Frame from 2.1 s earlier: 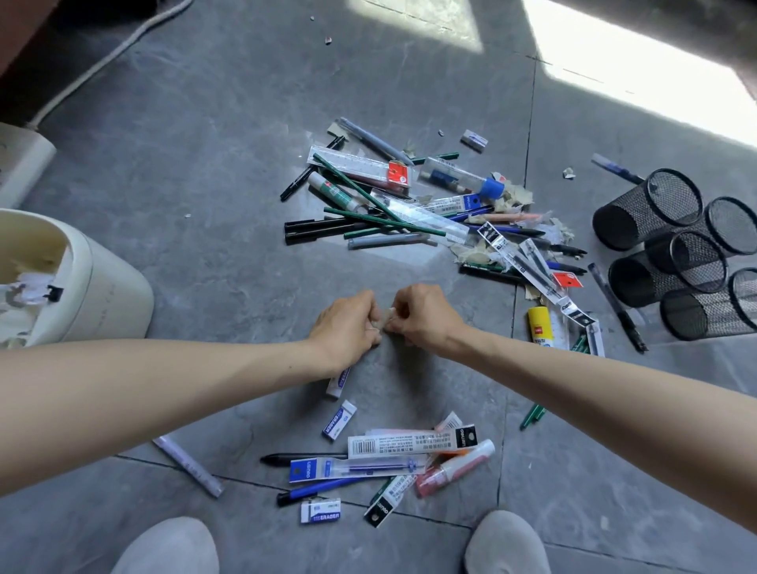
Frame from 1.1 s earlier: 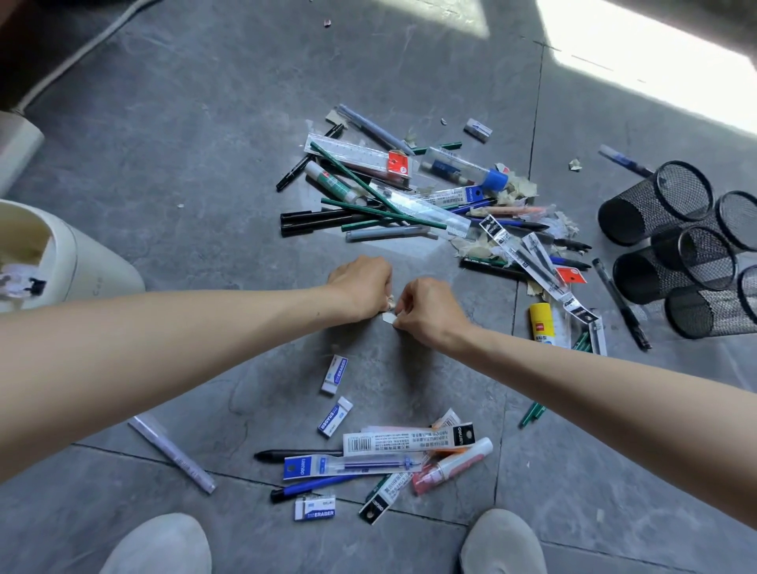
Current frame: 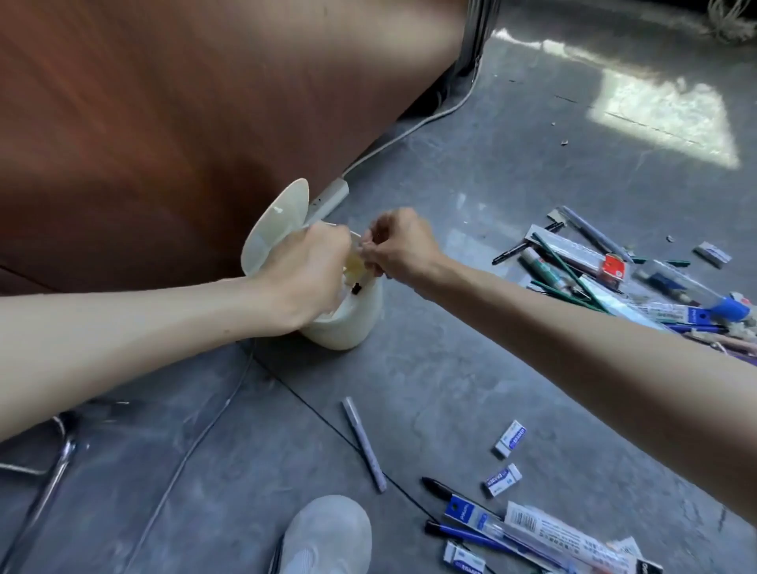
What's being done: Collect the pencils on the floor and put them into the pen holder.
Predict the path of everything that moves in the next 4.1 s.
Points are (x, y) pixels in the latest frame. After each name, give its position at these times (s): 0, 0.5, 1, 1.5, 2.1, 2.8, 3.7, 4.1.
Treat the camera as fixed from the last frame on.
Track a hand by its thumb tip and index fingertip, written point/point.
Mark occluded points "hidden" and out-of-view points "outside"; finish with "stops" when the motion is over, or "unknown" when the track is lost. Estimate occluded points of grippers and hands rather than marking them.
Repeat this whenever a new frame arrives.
green pencil: (592, 307) (592, 307) (592, 307) (592, 307) (571, 318) (558, 446) stops
green pencil: (568, 270) (568, 270) (568, 270) (568, 270) (580, 301) (571, 338) stops
slim black pen: (526, 302) (526, 302) (526, 302) (526, 302) (528, 323) (535, 364) stops
left hand: (337, 253)/(337, 262) (311, 241)/(320, 259) (428, 243)/(445, 218) (549, 256)/(566, 252) (506, 287)/(525, 287) (569, 284)/(561, 272) (601, 295)/(595, 289) (625, 291)/(618, 288)
right hand: (369, 249)/(368, 252) (342, 271)/(342, 243) (453, 247)/(431, 236) (643, 322)/(638, 295) (621, 339)/(622, 313) (654, 351)/(648, 349) (584, 338)/(598, 341) (598, 337)/(614, 338)

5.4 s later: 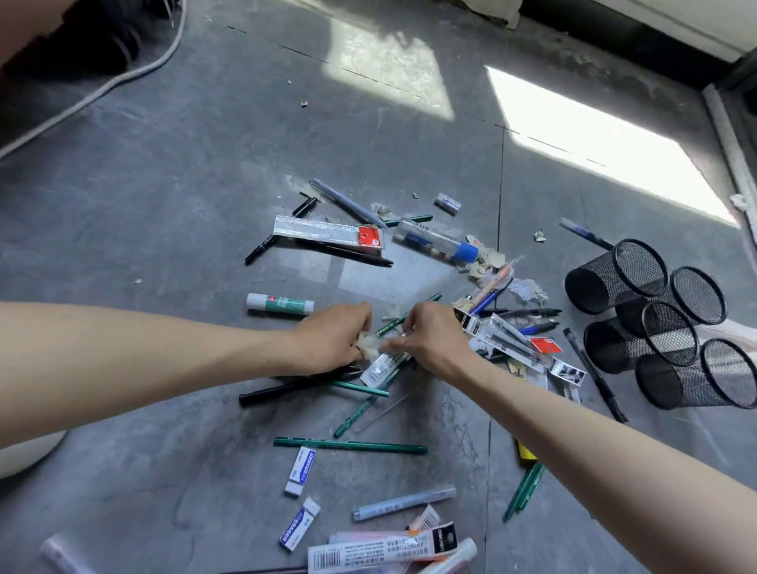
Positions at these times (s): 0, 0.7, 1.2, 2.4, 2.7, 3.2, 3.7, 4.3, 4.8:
clear ruler in red-labelled sleeve: (329, 232) (329, 232) (329, 232) (339, 260) (327, 251) (358, 276) (359, 281) (341, 424) (350, 395)
green pencil: (405, 317) (406, 293) (354, 269) hidden hidden (358, 309) (373, 287) (337, 442) (317, 460)
refill pack with blue end: (384, 367) (382, 375) (382, 375) (382, 375) (382, 375) (382, 375) (382, 375) (387, 368) (394, 385)
black pen: (345, 252) (345, 252) (349, 253) (342, 282) (337, 258) (367, 288) (368, 287) (351, 365) (336, 436)
left hand: (364, 350)/(365, 330) (357, 318)/(378, 262) (289, 260)/(306, 254) (314, 282)/(320, 263) (295, 278)/(297, 263) (357, 315)/(332, 292) (341, 313)/(319, 306) (293, 425)/(302, 410) (318, 409)/(316, 363)
right hand: (378, 345)/(407, 340) (371, 305)/(372, 315) (377, 295)/(378, 272) (367, 284)/(368, 271) (382, 269)/(386, 248) (376, 309)/(368, 311) (390, 325)/(384, 313) (409, 370)/(412, 334) (409, 370)/(421, 360)

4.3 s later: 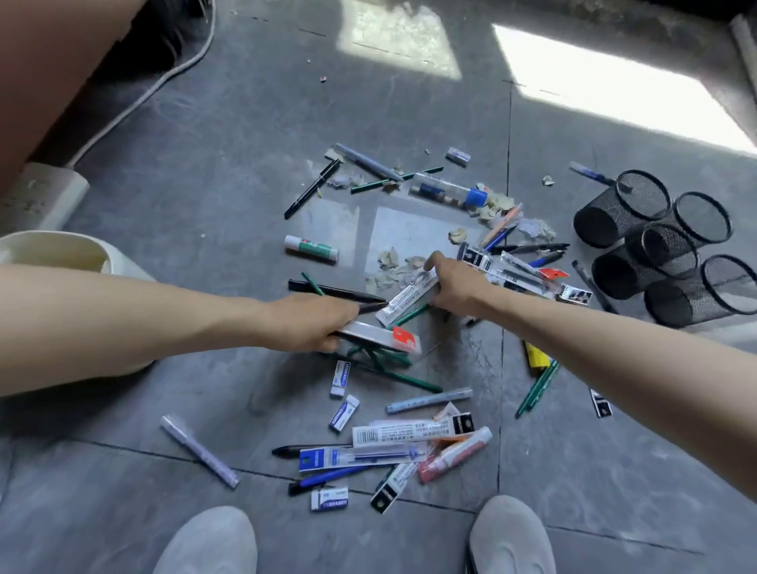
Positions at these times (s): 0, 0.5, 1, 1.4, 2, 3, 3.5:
clear ruler in red-labelled sleeve: (371, 335) (378, 318) stops
grey-blue click pen: (368, 162) (368, 162) (368, 162) (368, 162) (368, 162) (414, 140) (407, 152)
green pencil: (396, 180) (396, 180) (396, 180) (396, 180) (384, 177) (388, 191) (395, 221)
green pencil: (369, 353) (353, 367) stops
refill pack with blue end: (408, 297) (416, 312) (428, 308) stops
black pen: (376, 288) (366, 345) stops
bunch of torn paper scraps: (395, 270) (395, 270) (393, 259) (385, 187) stops
left hand: (333, 338)/(339, 326) (352, 328)/(348, 295) (379, 298)/(375, 284) (340, 201)/(342, 183) (350, 168)/(337, 150) (382, 190)/(386, 190) (369, 170)/(374, 172)
right hand: (428, 298)/(428, 269) (427, 298)/(437, 290) (404, 279)/(420, 278) (411, 223)/(406, 210) (390, 181)/(384, 184) (412, 167)/(412, 173) (406, 174)/(413, 184)

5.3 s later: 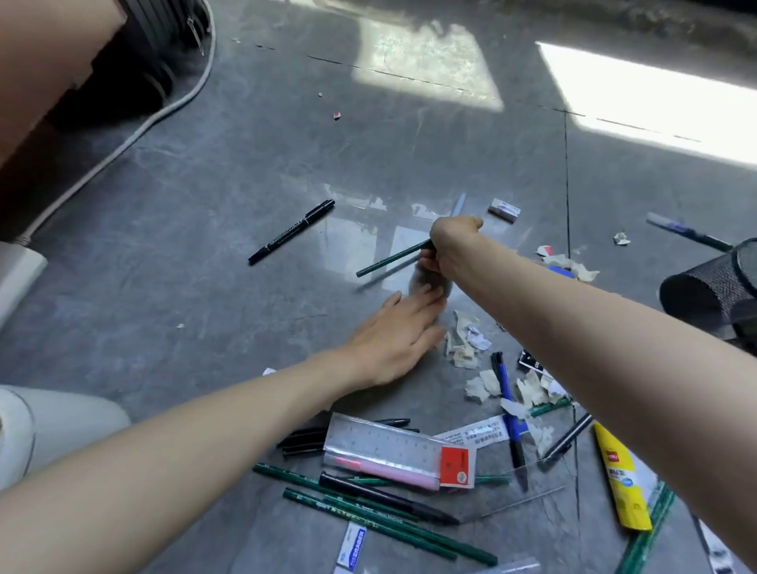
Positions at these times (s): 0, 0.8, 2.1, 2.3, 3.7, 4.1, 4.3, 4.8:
grey-blue click pen: (457, 208) (393, 217) stops
bunch of torn paper scraps: (466, 343) (492, 356) (511, 340) (495, 331) (479, 320) (486, 311) (484, 328) (481, 301)
left hand: (440, 319)/(446, 288) (470, 316)/(449, 282) (503, 355)/(493, 327) (505, 421)/(479, 392) (466, 332)/(465, 300) (471, 338)/(486, 265) (479, 334)/(502, 311) (491, 319)/(496, 297)
right hand: (445, 210)/(441, 221) (499, 331)/(511, 317) (528, 344)/(527, 321) (528, 350)/(556, 351) (491, 324)/(500, 320) (495, 340)/(500, 283) (477, 339)/(486, 302) (482, 322)/(482, 313)

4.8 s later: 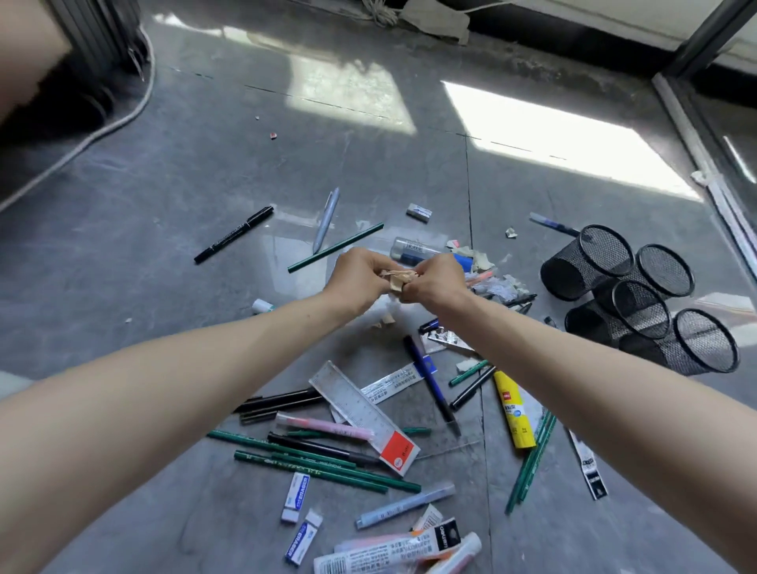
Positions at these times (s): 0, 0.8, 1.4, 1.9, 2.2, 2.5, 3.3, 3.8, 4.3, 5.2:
clear tube with blue cap: (428, 254) (428, 254) (428, 254) (428, 254) (428, 254) (428, 254) (419, 269) (368, 239) (357, 238) (357, 238)
peach pen: hidden hidden hidden hidden hidden hidden hidden (432, 263) (405, 243) (373, 249)
bunch of torn paper scraps: (397, 281) outside outside hidden hidden hidden hidden hidden hidden hidden
bunch of crumpled paper scraps: (483, 264) (483, 264) (483, 264) (483, 264) (483, 264) (483, 264) (483, 264) (483, 264) (483, 264) (465, 270)
left hand: (404, 292)/(408, 276) outside outside outside (170, 300)/(195, 268) (357, 306)/(374, 296) (391, 282)/(398, 261) (361, 256)/(354, 239) (390, 260)/(400, 251) (457, 264)/(462, 243)
right hand: (400, 297)/(400, 291) outside outside outside (254, 277)/(235, 254) (430, 318)/(417, 304) (459, 296)/(459, 297) (436, 299)/(432, 301) (424, 309)/(403, 272) (459, 260)/(457, 242)

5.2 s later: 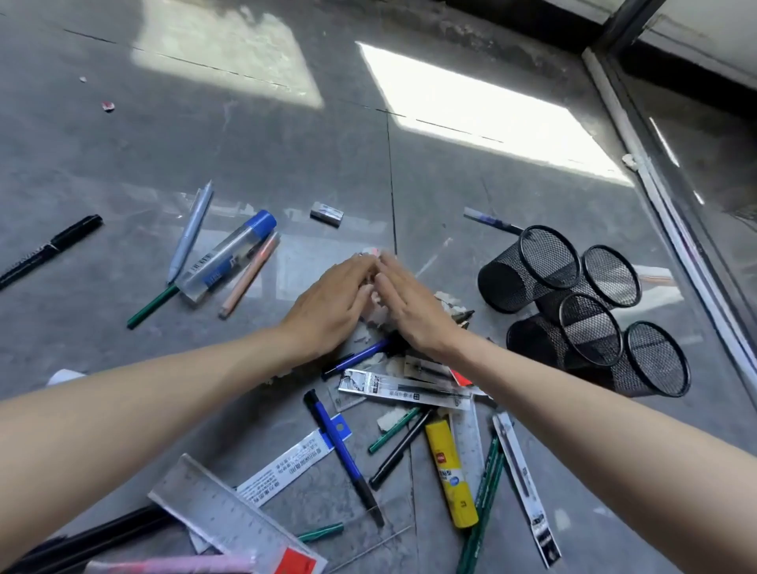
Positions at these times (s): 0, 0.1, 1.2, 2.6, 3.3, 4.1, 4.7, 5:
bunch of crumpled paper scraps: (376, 302) (385, 308) (378, 326) (306, 323) (319, 335) (338, 332) hidden hidden
left hand: (372, 283)/(380, 253) (382, 282)/(379, 244) (364, 339)/(375, 292) (306, 381)/(315, 272) (349, 361)/(338, 267) (342, 319)/(345, 317) (309, 274)/(309, 274) (279, 298)/(274, 301)
right hand: (376, 277)/(374, 251) (393, 283)/(389, 251) (399, 319)/(401, 306) (338, 276)/(343, 252) (336, 309)/(349, 279) (345, 353)/(365, 337) (329, 341)/(356, 318) (333, 330)/(342, 330)

